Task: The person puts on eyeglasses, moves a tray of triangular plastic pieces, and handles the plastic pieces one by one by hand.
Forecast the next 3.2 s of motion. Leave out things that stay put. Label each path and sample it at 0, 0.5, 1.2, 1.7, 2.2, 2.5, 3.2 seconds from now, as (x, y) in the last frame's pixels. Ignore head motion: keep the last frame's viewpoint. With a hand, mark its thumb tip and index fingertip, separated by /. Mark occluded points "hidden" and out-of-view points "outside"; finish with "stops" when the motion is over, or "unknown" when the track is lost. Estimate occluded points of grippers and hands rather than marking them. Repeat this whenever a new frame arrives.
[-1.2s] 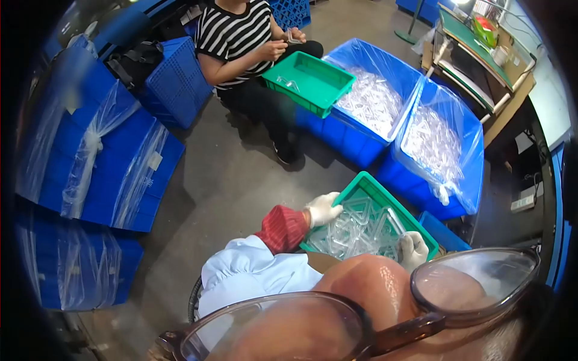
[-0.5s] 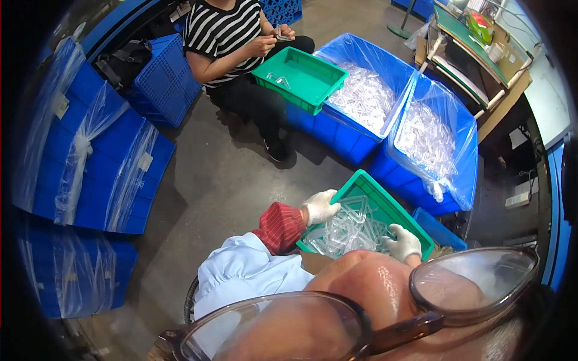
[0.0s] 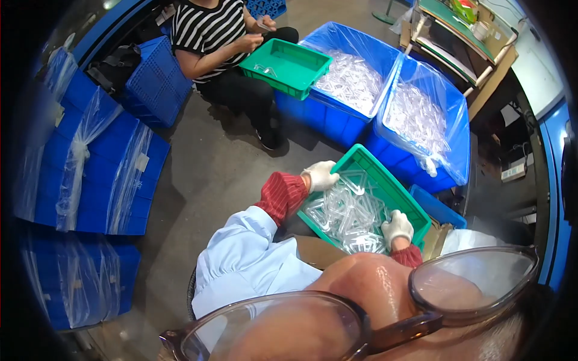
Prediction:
green plastic tray of clear pieces: (363, 206) (372, 214) stops
clear triangular plastic piece: hidden (368, 201) (366, 202) (370, 206) (372, 208) (373, 206) (380, 202)
left hand: (336, 177)/(335, 169) (365, 192)/(368, 183) (358, 190)/(362, 194) (364, 190)/(370, 196) (370, 195)/(373, 205) (367, 191)/(372, 202) (374, 194)/(375, 201)
right hand: (387, 222)/(393, 217) (377, 217)/(378, 209) (387, 215)/(383, 206) (385, 217)/(381, 209) (398, 218)/(388, 208) stops

